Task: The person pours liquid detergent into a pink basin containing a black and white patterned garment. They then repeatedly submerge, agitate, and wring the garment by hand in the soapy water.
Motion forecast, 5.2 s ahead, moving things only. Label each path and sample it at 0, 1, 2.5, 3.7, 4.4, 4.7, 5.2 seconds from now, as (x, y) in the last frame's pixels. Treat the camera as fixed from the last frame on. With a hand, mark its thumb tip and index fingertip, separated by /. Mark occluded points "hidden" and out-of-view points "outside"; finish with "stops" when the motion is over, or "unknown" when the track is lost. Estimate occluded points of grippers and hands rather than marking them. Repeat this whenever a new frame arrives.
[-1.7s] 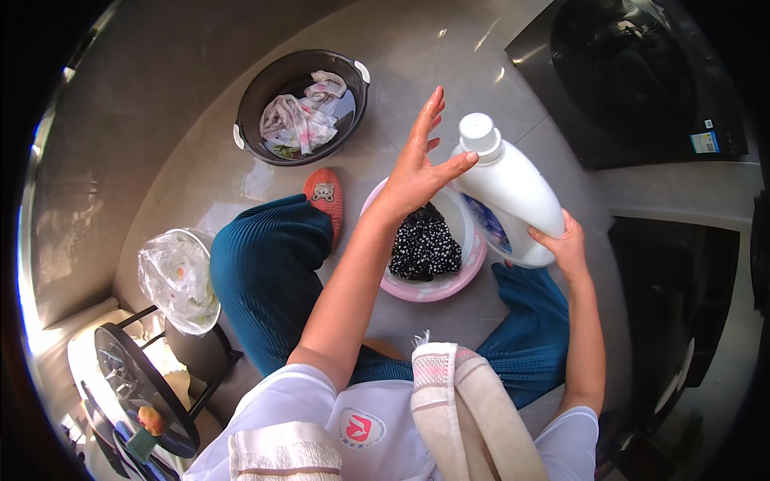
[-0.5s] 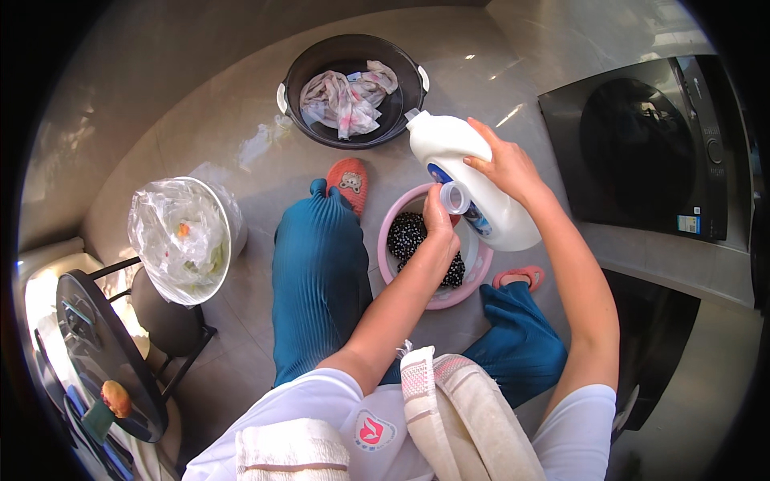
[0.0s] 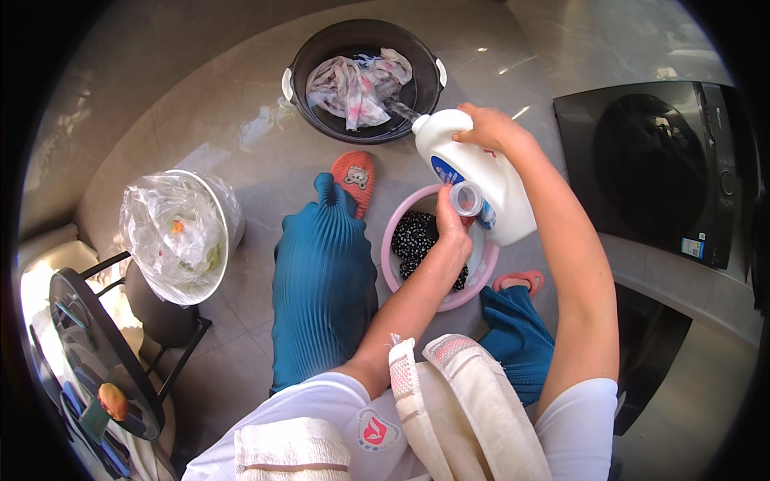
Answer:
white detergent bottle: (479, 172) (479, 153) (499, 143) (501, 137) (503, 139) stops
right hand: (455, 138)/(460, 112) (454, 122)/(446, 99) (438, 101)/(438, 97) (428, 103)/(430, 98) (429, 107)/(431, 101) stops

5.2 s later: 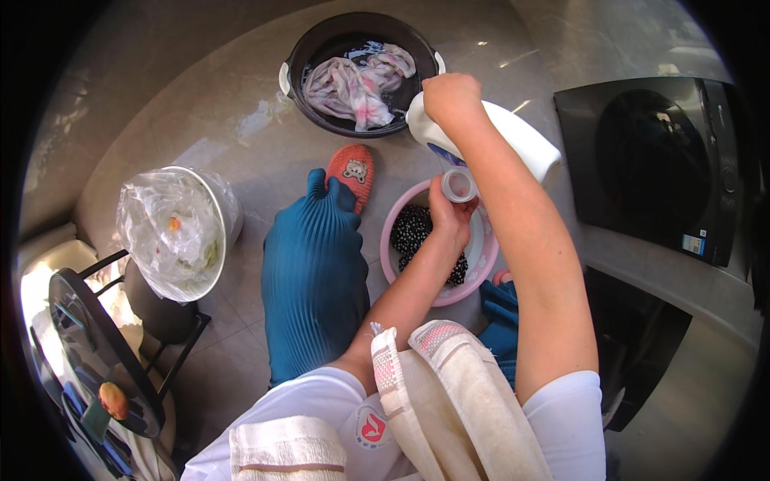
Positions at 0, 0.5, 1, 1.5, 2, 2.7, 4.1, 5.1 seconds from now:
white detergent bottle: (505, 135) (484, 175) (519, 272) (532, 325) (537, 332) (533, 332) (555, 281) (572, 257)
translucent bottle cap: (458, 184) (455, 198) (478, 200) (506, 235) (531, 263) (524, 275) (612, 259) (607, 268)
left hand: (440, 173)/(459, 174) (429, 177)/(450, 181) (440, 156)/(442, 155) (496, 200)/(482, 178) (515, 237)/(511, 204) (508, 224)/(487, 206) (505, 212)/(498, 193) (446, 209)/(440, 205)
right hand: (434, 100)/(435, 96) (493, 152)/(501, 137) (531, 269)/(545, 257) (531, 312)/(544, 305) (531, 317)/(544, 312) (521, 317)/(537, 309) (558, 286)/(556, 287) (550, 253)/(551, 253)

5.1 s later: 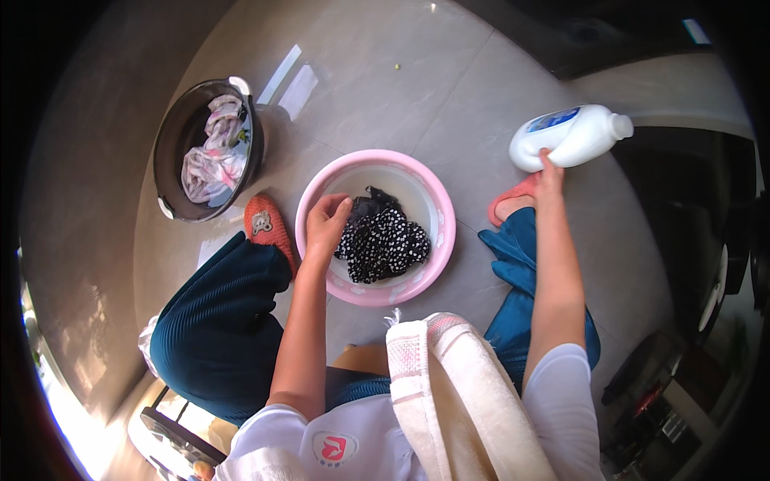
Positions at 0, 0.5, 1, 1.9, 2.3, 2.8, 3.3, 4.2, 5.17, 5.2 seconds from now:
black garment with white dots: (383, 238) (382, 237) (373, 241) (355, 397) outside (352, 427) (352, 373) (389, 365) (364, 353) (364, 353)
left hand: (348, 199)/(347, 195) (354, 221)/(343, 212) (359, 255)/(357, 241) (309, 333)/(304, 316) outside (328, 412)/(320, 412) (311, 365)/(307, 342) (345, 298)/(337, 236) (384, 352)/(386, 316) (384, 349)/(385, 320)
right hand: (540, 146)/(547, 144) (414, 188)/(415, 185) (397, 255)/(404, 241) (434, 375)/(451, 376) outside (441, 388)/(452, 378) (426, 316)/(425, 297) (469, 355)/(472, 328) (384, 354)/(377, 327) (382, 357)/(375, 327)

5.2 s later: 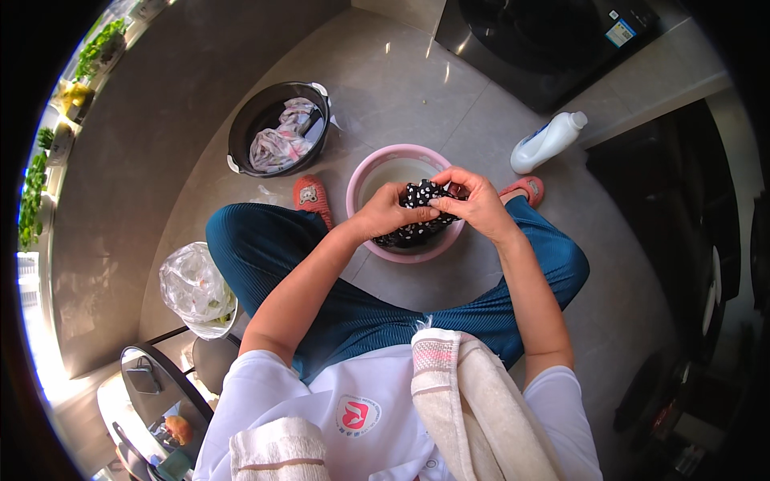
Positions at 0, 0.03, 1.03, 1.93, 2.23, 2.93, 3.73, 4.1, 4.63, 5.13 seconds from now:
black garment with white dots: (419, 212) (418, 212) (422, 182) (404, 211) (403, 217) (404, 218) (410, 206) (384, 209) (380, 209) (399, 212)
left hand: (432, 213)/(432, 197) (431, 213)/(431, 201) (368, 145)/(391, 152) (394, 195)/(372, 174) (397, 204)/(382, 189) (392, 203)/(381, 191) (382, 176)/(394, 182) (397, 188)/(404, 191) stops
right hand: (435, 203)/(431, 183) (434, 203)/(430, 182) (498, 148)/(489, 144) (421, 181)/(419, 174) (405, 199)/(415, 185) (415, 203)/(421, 190) (437, 175)/(436, 189) (385, 213)/(396, 212) (389, 209)/(402, 206) (402, 194)/(415, 194)

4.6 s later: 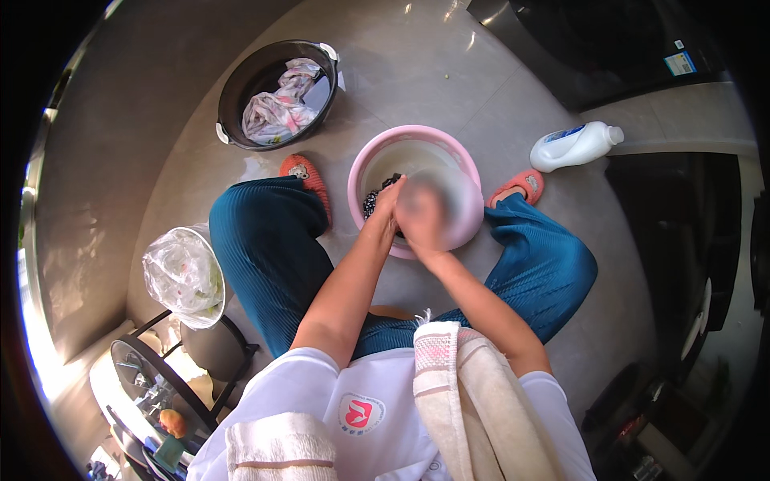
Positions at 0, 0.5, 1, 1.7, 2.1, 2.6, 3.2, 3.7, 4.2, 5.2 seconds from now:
black garment with white dots: (385, 201) (406, 206) (413, 207) (415, 202) (409, 207) (411, 208) (417, 198) (426, 203) (413, 198) (409, 205)
left hand: (403, 172)/(410, 181) (406, 173)/(412, 182) (416, 179)/(422, 187) (390, 167)/(395, 175) (398, 187)/(382, 170) (398, 182)/(389, 166) (399, 168)/(404, 170) (412, 157)/(427, 169) (405, 167)/(412, 178) (399, 170)/(408, 180)
right hand: (396, 205)/(411, 203) (413, 191)/(427, 192) (428, 176)/(437, 185) (435, 163)/(437, 177) (415, 177)/(424, 167) (415, 176)/(428, 171) (438, 166)/(438, 170) (436, 180)/(443, 171) (404, 191)/(421, 185) (416, 189)/(430, 189)

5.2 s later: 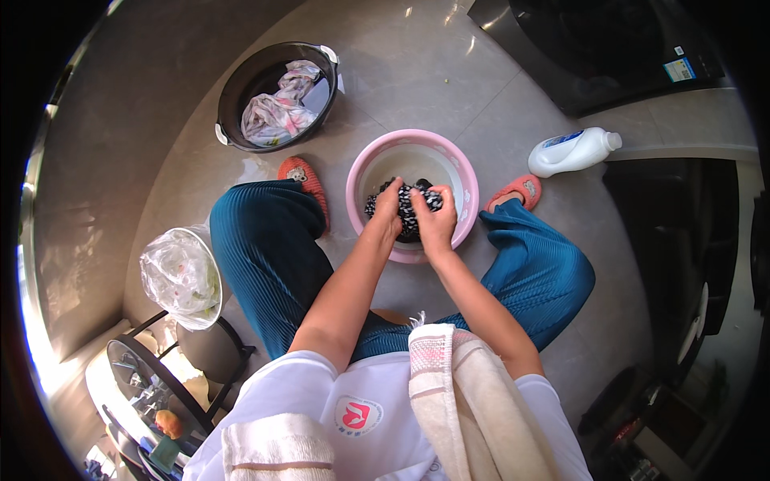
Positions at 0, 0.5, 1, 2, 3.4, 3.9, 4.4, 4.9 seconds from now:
black garment with white dots: (407, 209) (415, 211) (416, 211) (408, 207) (408, 211) (408, 213) (413, 206) (418, 224)
left hand: (398, 174)/(406, 184) (410, 185)/(420, 192) (415, 188)/(423, 196) (420, 191)/(428, 199) (393, 192)/(382, 178) (396, 184)/(382, 180) (392, 172)/(390, 184) (415, 167)/(424, 174)
right hand: (414, 194)/(428, 194) (429, 185)/(439, 191) (433, 179)/(444, 185) (440, 173)/(450, 181) (417, 177)/(431, 174) (415, 181)/(430, 176) (430, 181)/(440, 184) (417, 189)/(417, 189)

